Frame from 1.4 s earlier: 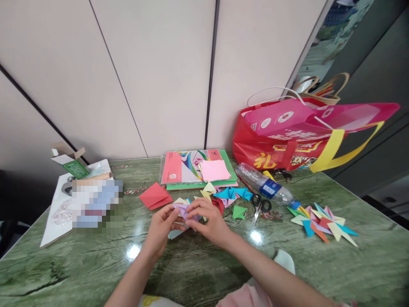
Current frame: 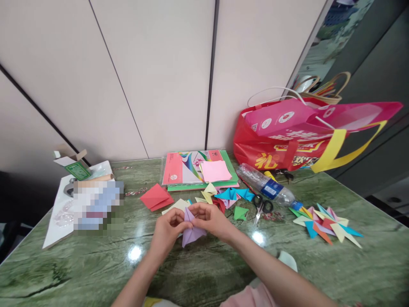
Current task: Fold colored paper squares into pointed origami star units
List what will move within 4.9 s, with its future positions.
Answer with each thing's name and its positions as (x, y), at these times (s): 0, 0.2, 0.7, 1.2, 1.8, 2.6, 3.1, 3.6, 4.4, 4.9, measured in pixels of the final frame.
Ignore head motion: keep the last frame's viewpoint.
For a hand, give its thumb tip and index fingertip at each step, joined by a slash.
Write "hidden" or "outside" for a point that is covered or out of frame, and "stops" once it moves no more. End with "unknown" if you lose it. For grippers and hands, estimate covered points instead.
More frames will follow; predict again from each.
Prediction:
left hand: (192, 224)/(185, 222) (193, 226)/(185, 222) (191, 223)/(186, 215) (191, 221)/(185, 213) (189, 218)/(183, 214) (191, 217)/(189, 220) (190, 218)/(188, 223) (193, 222)/(192, 226) (189, 224)/(192, 228) (188, 226)/(191, 229)
right hand: (190, 224)/(187, 212) (191, 228)/(188, 215) (191, 219)/(190, 213) (193, 215)/(192, 215) (190, 216)/(191, 217) (193, 217)/(194, 215) (191, 220)/(189, 214) (190, 218)/(190, 218) (193, 218)/(192, 220) (194, 218)/(191, 222)

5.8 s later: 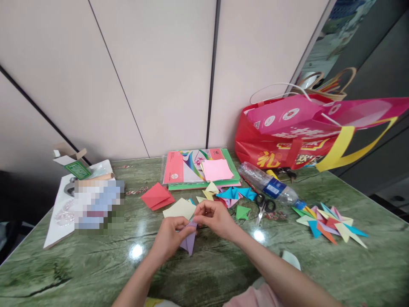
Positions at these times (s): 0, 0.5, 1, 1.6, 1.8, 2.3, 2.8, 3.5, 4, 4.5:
lavender origami paper: (190, 238) (191, 236) (188, 227) (188, 219) (189, 217) (189, 214) (189, 217) (189, 218) (191, 215) (193, 213)
left hand: (198, 228)/(196, 235) (197, 222)/(194, 228) (192, 220)/(189, 218) (195, 222)/(191, 219) (192, 216)/(194, 217) (196, 221)/(194, 216) (198, 223)/(196, 221) (198, 222)/(193, 216) (196, 222)/(194, 215) (194, 231)/(195, 206)
right hand: (191, 221)/(196, 216) (192, 218)/(197, 215) (195, 221)/(191, 221) (190, 225)/(193, 221) (191, 222)/(196, 217) (193, 217)/(198, 214) (193, 219)/(190, 213) (192, 224)/(191, 214) (197, 216)/(192, 210) (200, 212)/(196, 204)

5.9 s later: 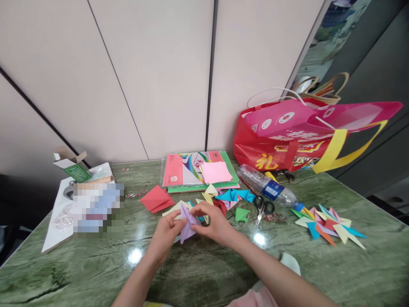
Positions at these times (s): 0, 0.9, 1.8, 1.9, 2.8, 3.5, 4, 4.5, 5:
lavender origami paper: (187, 223) (185, 228) (188, 216) (186, 218) (185, 220) (192, 230) (194, 230) (195, 234) (192, 233)
left hand: (191, 218)/(192, 209) (192, 222)/(191, 215) (192, 219)/(189, 207) (192, 221)/(187, 206) (192, 219)/(193, 223) (193, 224)/(193, 223) (189, 220)/(188, 213) (189, 219)/(189, 222) (188, 219)/(190, 223)
right hand: (193, 227)/(190, 216) (198, 225)/(188, 220) (193, 219)/(195, 218) (192, 218)/(194, 219) (193, 219)/(193, 222) (193, 217)/(194, 214) (194, 219)/(189, 214) (193, 221)/(187, 218) (192, 223)/(189, 220)

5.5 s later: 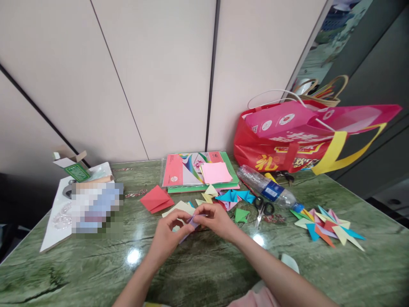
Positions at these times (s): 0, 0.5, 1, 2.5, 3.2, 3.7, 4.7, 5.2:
lavender origami paper: (190, 225) (190, 218) (189, 214) (193, 223) (196, 223) (192, 227) (206, 213) (205, 207)
light blue paper square: (184, 233) (184, 233) (184, 233) (184, 233) (184, 233) (184, 233) (184, 233) (191, 226)
stack of colored paper squares: (181, 207) (181, 207) (181, 207) (181, 207) (181, 207) (181, 207) (184, 215) (183, 214)
left hand: (194, 224)/(194, 221) (187, 222)/(193, 222) (191, 220)/(186, 211) (196, 226)/(192, 222) (194, 224)/(191, 226) (192, 222)/(189, 222) (184, 234)/(185, 210) (184, 232)/(186, 219)
right hand: (192, 219)/(194, 220) (193, 214)/(192, 214) (193, 217)/(196, 209) (192, 228)/(190, 224) (195, 227)/(193, 228) (190, 229)/(195, 226) (211, 209)/(206, 202) (200, 221)/(194, 222)

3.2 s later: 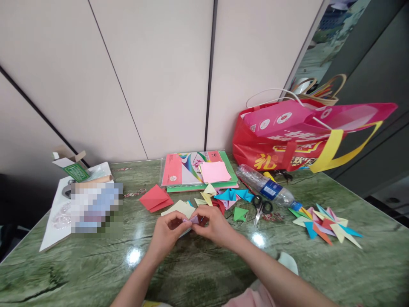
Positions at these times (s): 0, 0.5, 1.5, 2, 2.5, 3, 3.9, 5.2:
lavender origami paper: (192, 221) (188, 224) (203, 212) (202, 206) (202, 206) (202, 206) (202, 206) hidden
light blue paper square: (185, 232) (185, 232) (185, 232) (188, 224) (186, 228) (185, 222) (190, 212) (189, 208)
stack of colored paper squares: (180, 208) (180, 208) (183, 215) (182, 214) (182, 214) (183, 216) (185, 225) (184, 230)
left hand: (193, 223)/(189, 225) (190, 221)/(188, 221) (183, 233)/(184, 209) (183, 231)/(184, 219) (180, 229)/(183, 216) (180, 222)/(182, 216) (176, 220)/(181, 216) (185, 211)/(193, 214)
right hand: (193, 226)/(192, 227) (188, 228)/(194, 225) (210, 208)/(204, 202) (198, 220)/(192, 221) (194, 227)/(191, 224) (194, 222)/(193, 223) (206, 200)/(204, 200) (194, 213)/(194, 216)

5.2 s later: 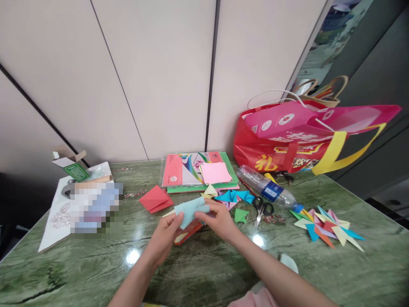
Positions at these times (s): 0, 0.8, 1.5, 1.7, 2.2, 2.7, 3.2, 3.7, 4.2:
light blue paper square: (191, 211) (192, 214) (191, 217) stops
left hand: (185, 213)/(194, 215) (190, 219)/(186, 208) (189, 219)/(186, 210) (189, 217)/(186, 210) stops
right hand: (194, 214)/(195, 217) (194, 217)/(196, 205) (192, 218)/(195, 209) (193, 218)/(196, 209) (193, 218)/(196, 209) (193, 218)/(196, 209) (194, 215)/(197, 207) (195, 213)/(200, 208) (195, 212)/(200, 212)

